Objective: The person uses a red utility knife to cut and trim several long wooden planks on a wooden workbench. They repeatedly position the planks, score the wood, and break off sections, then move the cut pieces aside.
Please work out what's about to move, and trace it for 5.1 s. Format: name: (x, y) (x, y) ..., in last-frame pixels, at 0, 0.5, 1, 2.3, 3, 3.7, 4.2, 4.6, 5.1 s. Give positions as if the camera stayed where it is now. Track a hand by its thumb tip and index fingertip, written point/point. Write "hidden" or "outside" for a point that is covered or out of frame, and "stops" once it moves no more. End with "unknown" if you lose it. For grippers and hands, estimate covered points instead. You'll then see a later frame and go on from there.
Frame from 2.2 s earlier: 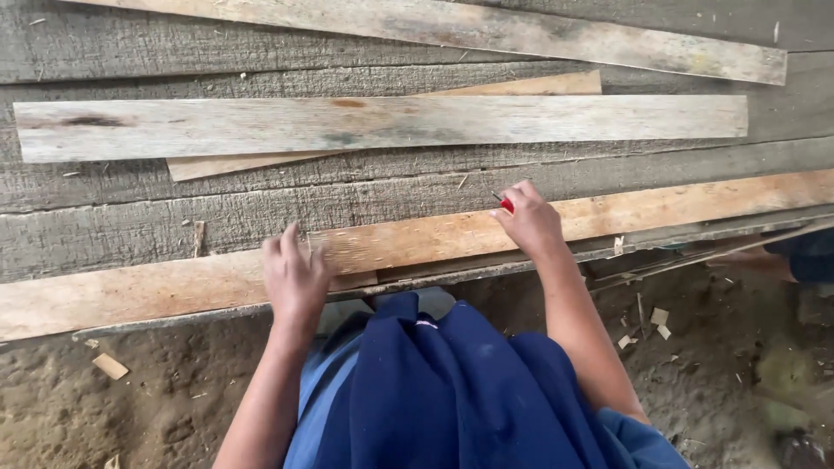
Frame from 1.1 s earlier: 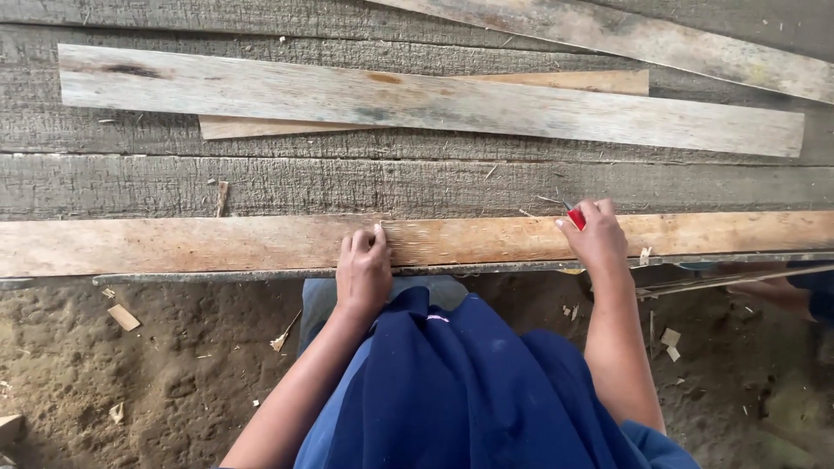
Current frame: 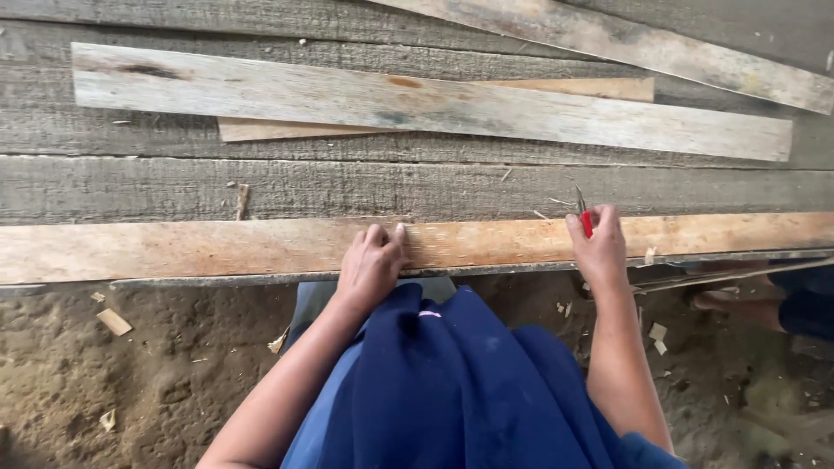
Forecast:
red utility knife: (586, 221) (428, 247) (417, 242) (415, 275) (414, 242) (410, 271) (436, 249) (438, 214) (455, 204)
left hand: (406, 261)/(403, 229) (402, 266)/(403, 231) (400, 262)/(401, 232) (392, 255)/(404, 229) (411, 256)/(403, 230) (404, 239)/(396, 232) (402, 253)/(403, 235) (404, 231)/(398, 227) (414, 217)/(421, 234)
right hand: (569, 219)/(590, 216) (423, 256)/(433, 253) (413, 250)/(426, 249) (414, 284)/(427, 286) (411, 249)/(423, 250) (410, 284)/(419, 284) (426, 266)/(430, 242) (432, 231)/(437, 221) (442, 226)/(448, 213)

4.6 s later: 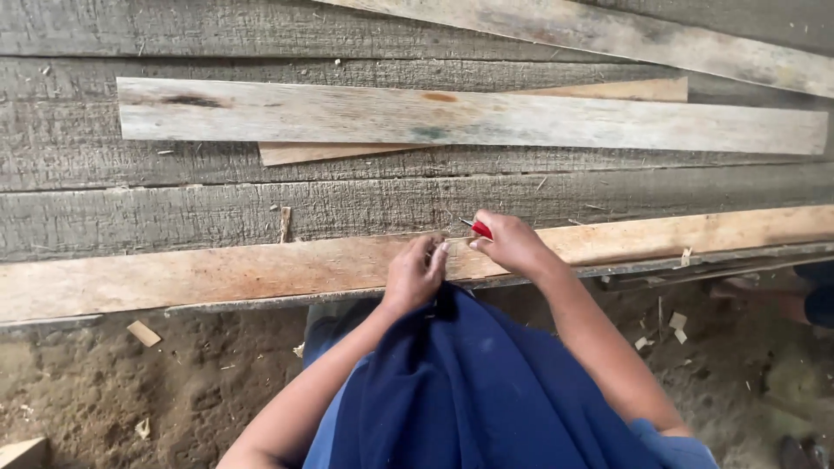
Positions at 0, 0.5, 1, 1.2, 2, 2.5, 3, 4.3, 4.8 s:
red utility knife: (480, 228) (500, 219) (490, 220) (477, 219) (474, 231) (573, 232) (584, 245) (593, 38) (536, 141)
long orange wood strip: (684, 233) (684, 233) (684, 233) (684, 233) (689, 243) (701, 236) (717, 238) (736, 212) (736, 212)
long pale pinkish wood strip: (195, 275) (211, 276) (206, 279) (201, 279) (205, 281) (218, 278) stops
plastic cup of yellow putty: hidden hidden hidden hidden hidden hidden hidden outside (438, 178)
left hand: (447, 246)/(438, 241) (457, 232)/(462, 248) (474, 237)/(460, 241) (468, 238)/(457, 239) (451, 277)/(445, 265) (461, 278)/(456, 237) (453, 277)/(457, 239) (435, 218)/(438, 206) (357, 152)/(354, 97)
right hand: (475, 246)/(478, 235) (487, 241)/(492, 228) (482, 238)/(488, 224) (473, 235)/(478, 223) (468, 248)/(475, 231) (564, 239)/(579, 222) (574, 251)/(591, 227) (583, 29)/(582, 33) (538, 148)/(531, 118)

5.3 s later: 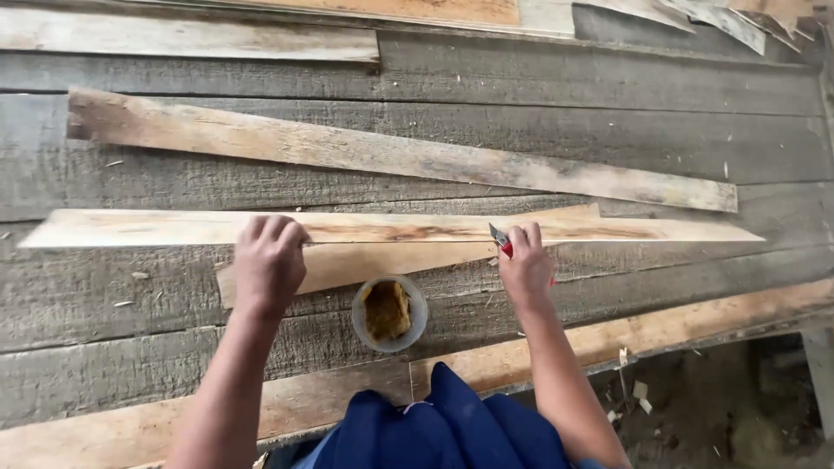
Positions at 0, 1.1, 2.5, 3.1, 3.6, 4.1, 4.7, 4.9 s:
red utility knife: (506, 248) (566, 291) (559, 176) (553, 195) (688, 233) (740, 262) (658, 247) (625, 252)
whitish plank with dark brown streaks: (404, 228) (471, 239) (595, 122) (524, 153) (450, 254) (456, 314) (352, 208) (352, 107)
left hand: (294, 240)/(302, 241) (299, 263)/(304, 259) (419, 173)/(430, 185) (313, 200)/(304, 199) unknown
right hand: (506, 242)/(508, 243) (541, 279)/(551, 286) (562, 148)/(567, 151) (556, 160)/(550, 169) (735, 205)/(705, 217) (716, 261)/(707, 248) (636, 252)/(637, 239) (601, 258)/(598, 244)

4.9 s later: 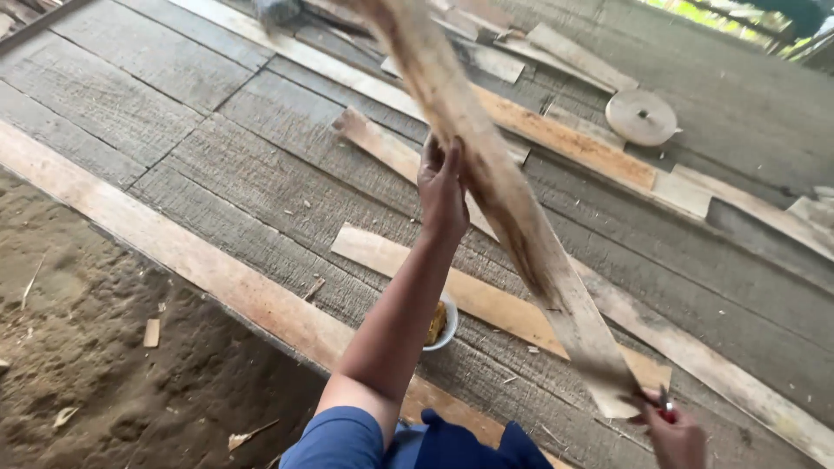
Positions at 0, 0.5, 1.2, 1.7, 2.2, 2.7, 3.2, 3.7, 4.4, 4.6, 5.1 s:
red utility knife: (666, 412) (678, 419) (585, 381) (591, 377) (616, 373) (630, 370) (634, 371) (571, 376) (613, 395) (632, 393) (595, 401)
whitish plank with dark brown streaks: (476, 150) (547, 138) (508, 327) (486, 301) (474, 311) (471, 308) (494, 302) (523, 308) (541, 340) (548, 347) (548, 325)
left hand: (456, 141)/(447, 120) (530, 134)/(531, 128) (475, 280)/(453, 294) (473, 305)/(468, 303) (499, 321)/(463, 317) (497, 326)/(496, 309) (511, 324)/(517, 323) (516, 325)/(516, 325) (493, 336)/(482, 329) (511, 345)/(499, 338) (447, 319)/(451, 314)
right hand: (635, 402)/(640, 391) (655, 414)/(653, 413) (578, 381)/(572, 366) (562, 372)/(569, 351) (606, 364)/(606, 346) (615, 368)/(620, 348) (617, 357)/(630, 343) (591, 336)/(585, 354) (658, 358)/(634, 367) (675, 359)/(657, 364) (611, 358)/(612, 374)

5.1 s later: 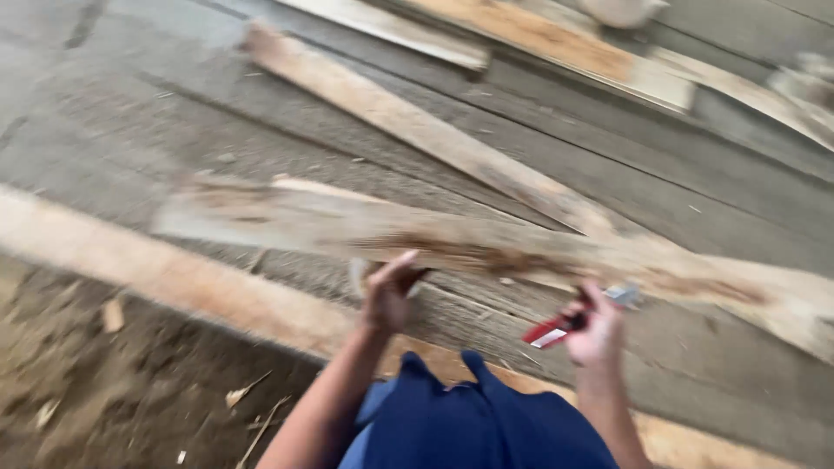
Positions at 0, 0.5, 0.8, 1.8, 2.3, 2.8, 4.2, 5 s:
red utility knife: (573, 322) (545, 315) (573, 317) (644, 347) (624, 301) (703, 275) (590, 235) (602, 216)
whitish plank with dark brown streaks: (521, 254) (475, 242) (453, 240) (453, 248) (394, 167) (639, 122) (641, 189) (742, 164)
left hand: (412, 265)/(415, 260) (351, 234)/(360, 228) (319, 223)/(324, 212) (297, 234)/(287, 215) (438, 208)/(433, 191) (566, 302)/(575, 269) (410, 161)/(411, 155) (522, 138)/(516, 116)
right hand: (588, 278)/(589, 293) (549, 273)/(550, 286) (590, 281)/(587, 286) (669, 315)/(667, 321) (597, 299)/(622, 266) (657, 248)/(673, 238) (621, 201)/(616, 216) (619, 183)/(630, 184)

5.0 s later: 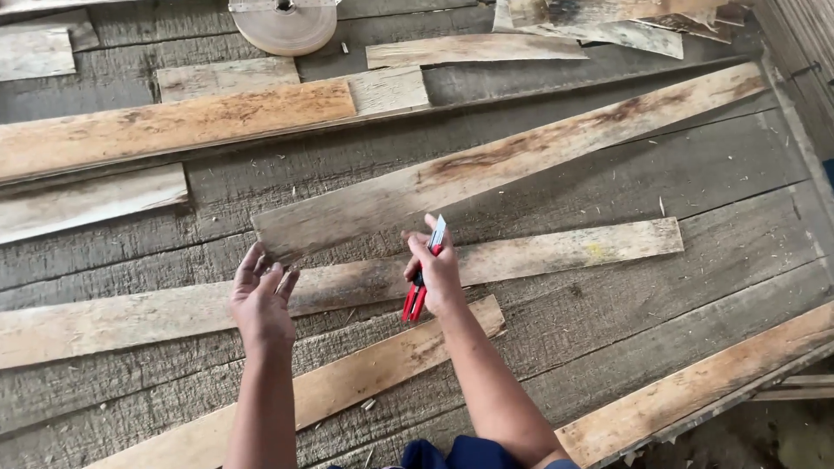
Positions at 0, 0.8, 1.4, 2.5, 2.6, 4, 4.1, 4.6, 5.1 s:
red utility knife: (422, 276) (434, 202) (438, 197) (446, 190) (448, 187) (355, 343) (337, 331) (290, 334) (280, 325)
whitish plank with dark brown streaks: (508, 159) (509, 126) (516, 119) (518, 116) (485, 121) stops
short tan plank: (319, 392) (319, 392) (319, 392) (319, 392) (319, 392) (150, 390) (78, 413) (43, 373) (180, 322)
long weathered plank with yellow spot: (352, 283) (352, 283) (352, 283) (352, 283) (352, 283) (370, 310) (361, 298) (303, 352) (282, 365)
left hand: (279, 269)/(258, 246) (274, 202)/(252, 176) (277, 198)/(258, 176) (281, 187)/(258, 166) (282, 188)/(255, 166) (170, 428)/(172, 350) (131, 437)/(129, 356) (101, 390)/(64, 328) (196, 356)/(189, 291)
right hand: (415, 238)/(431, 221) (434, 166)/(461, 157) (431, 162)/(453, 152) (438, 155)/(461, 143) (436, 154)/(455, 142) (358, 347)/(345, 335) (341, 339)/(329, 326) (273, 341)/(277, 322) (275, 332)/(258, 280)

